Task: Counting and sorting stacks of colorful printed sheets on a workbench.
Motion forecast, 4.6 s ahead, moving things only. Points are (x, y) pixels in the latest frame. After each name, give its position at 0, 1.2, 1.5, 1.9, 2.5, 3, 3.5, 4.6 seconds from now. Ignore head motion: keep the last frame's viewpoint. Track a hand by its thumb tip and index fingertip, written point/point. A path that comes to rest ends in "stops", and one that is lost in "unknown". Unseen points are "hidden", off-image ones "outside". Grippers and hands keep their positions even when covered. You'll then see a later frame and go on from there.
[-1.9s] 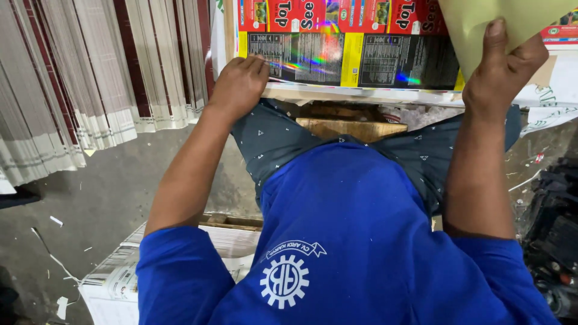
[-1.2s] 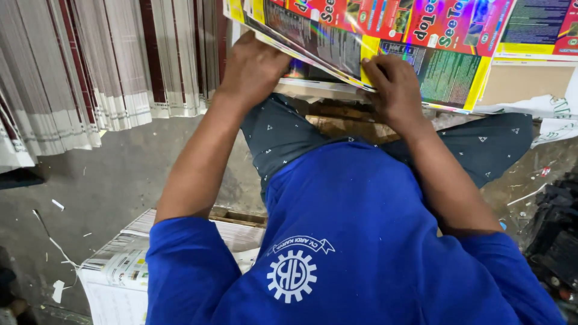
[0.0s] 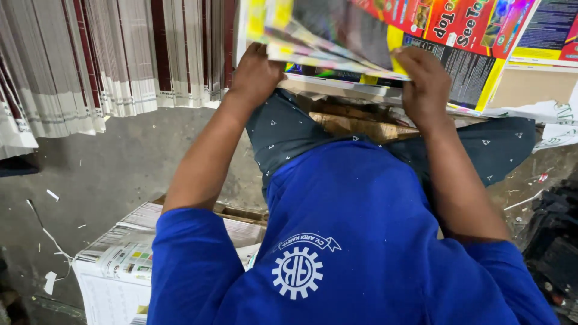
bunch of holographic SeeTop printed sheets: (397, 27) (448, 18) (401, 26) (492, 17) (505, 21) (476, 25) (475, 23) (395, 30)
left hand: (282, 74)/(283, 54) (288, 66)/(287, 60) (293, 55)/(298, 45) (299, 70)/(293, 29) (295, 74)/(292, 55) (296, 70)/(291, 56) (295, 69)/(290, 55) (282, 59)/(288, 53)
right hand: (415, 73)/(401, 52) (438, 67)/(435, 55) (390, 89)/(386, 57) (470, 46)/(473, 36) (487, 48)/(486, 43) (463, 53)/(463, 41) (464, 52)/(464, 40) (403, 80)/(394, 54)

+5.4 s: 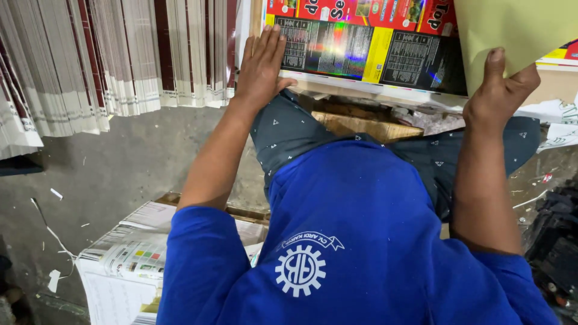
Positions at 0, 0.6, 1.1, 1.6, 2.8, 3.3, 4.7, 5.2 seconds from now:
bunch of holographic SeeTop printed sheets: (510, 25) (457, 27) (413, 22) (509, 22) (473, 15) (394, 60) outside outside
left hand: (292, 82)/(282, 38) (280, 62)/(284, 52) (299, 35)/(287, 15) (286, 79)/(280, 38) (283, 12)/(283, 8) (240, 16)/(281, 24) (276, 15)/(266, 2) (283, 7)/outside
right hand: (496, 49)/(495, 42) (441, 63)/(440, 55) (415, 76)/(404, 51) (494, 43)/(493, 38) (472, 35)/(475, 21) (392, 135)/(384, 117) (506, 76)/(525, 66) (518, 68)/(541, 54)

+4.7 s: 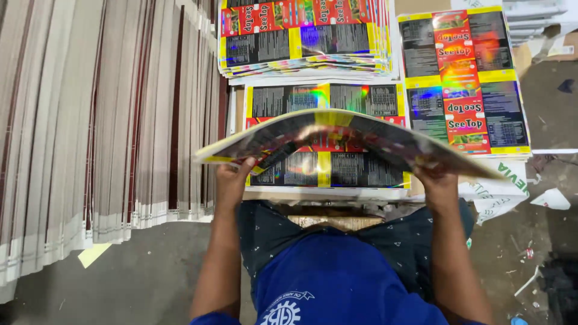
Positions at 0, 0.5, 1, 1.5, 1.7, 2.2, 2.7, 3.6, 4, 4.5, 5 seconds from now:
bunch of holographic SeeTop printed sheets: (336, 128) (347, 132) (340, 127) (334, 132) (348, 123) outside outside outside outside outside hidden
left hand: (250, 158)/(243, 151) (254, 152)/(254, 145) (251, 150)/(246, 140) (258, 124)/(255, 116) (254, 108)/(258, 104) (282, 142)/(266, 131) (283, 141)/(266, 128) (280, 142)/(264, 128) (280, 141)/(263, 128) (289, 169)/(277, 151) (277, 191)/(278, 174)
right hand: (418, 168)/(426, 160) (426, 161)/(435, 151) (428, 153)/(433, 143) (431, 161)/(432, 152) (450, 159)/(450, 143) (436, 16)/outside outside outside (381, 100)/(385, 89) (336, 199)/(332, 174) (334, 196)/(332, 173)

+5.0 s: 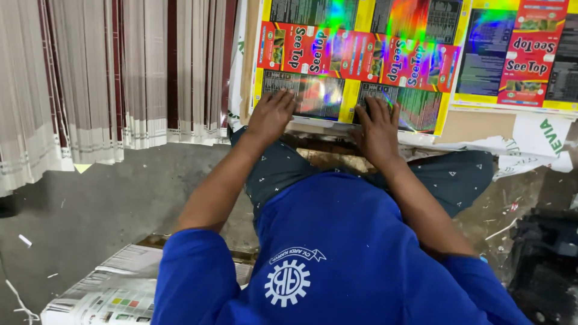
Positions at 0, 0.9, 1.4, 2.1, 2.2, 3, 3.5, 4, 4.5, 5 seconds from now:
bunch of holographic SeeTop printed sheets: (358, 56) (434, 58) (353, 71) (434, 68) (424, 68) (347, 72) (352, 69) (451, 23) (351, 59) (360, 66)
left hand: (290, 117)/(294, 98) (289, 121)/(279, 87) (278, 108)/(281, 98) (288, 127)/(281, 93) (282, 124)/(278, 96) (273, 102)/(275, 97) (292, 89)/(301, 75) (272, 114)/(272, 99) (282, 79)/(282, 53) (294, 100)/(306, 78)
right hand: (353, 133)/(358, 106) (420, 92)/(420, 84) (352, 123)/(344, 102) (419, 98)/(421, 90) (408, 103)/(410, 95) (359, 122)/(344, 103) (362, 112)/(352, 94) (405, 114)/(413, 107) (359, 115)/(345, 96) (355, 115)/(350, 92)

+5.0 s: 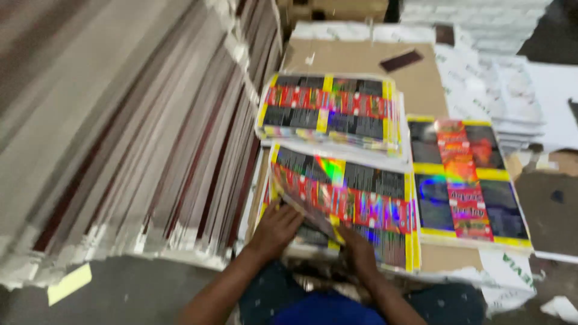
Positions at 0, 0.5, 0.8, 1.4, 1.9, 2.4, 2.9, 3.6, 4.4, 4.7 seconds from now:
bunch of holographic SeeTop printed sheets: (343, 206) (405, 194) (404, 204) (334, 213) (405, 212) (345, 214) (374, 211) (365, 215) (346, 214) (391, 212)
left hand: (293, 227)/(302, 212) (285, 252)/(280, 226) (284, 249)/(280, 229) (287, 231)/(289, 224) (287, 250)/(283, 222) (277, 236)/(280, 232) (279, 222)/(270, 206) (276, 242)/(275, 233) (291, 222)/(288, 212) (284, 242)/(279, 218)
right hand: (346, 244)/(340, 225) (400, 233)/(402, 227) (397, 235)/(397, 229) (348, 250)/(336, 233) (400, 233)/(398, 227) (361, 249)/(347, 234) (373, 232)/(372, 225) (372, 241)/(369, 232) (352, 243)/(343, 230) (385, 231)/(387, 224)

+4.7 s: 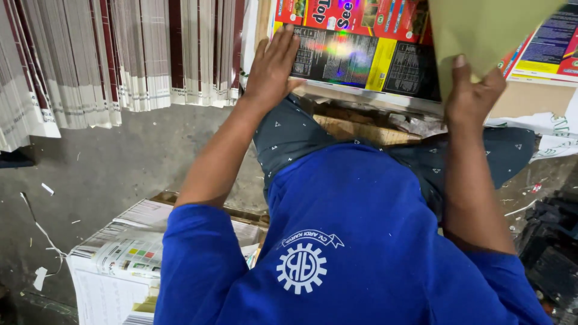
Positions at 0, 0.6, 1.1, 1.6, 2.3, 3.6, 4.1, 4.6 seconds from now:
bunch of holographic SeeTop printed sheets: (483, 25) (391, 32) (403, 26) (476, 29) (403, 27) hidden hidden outside
left hand: (299, 72)/(293, 34) (287, 57)/(295, 48) (305, 44)/(304, 27) (291, 79)/(293, 54) (312, 54)/(311, 40) (299, 86)/(307, 60) (298, 90)/(306, 62) (292, 79)/(297, 50)
right hand: (459, 58)/(465, 46) (393, 93)/(379, 70) (394, 84)/(386, 59) (451, 71)/(453, 57) (391, 80)/(380, 57) unknown

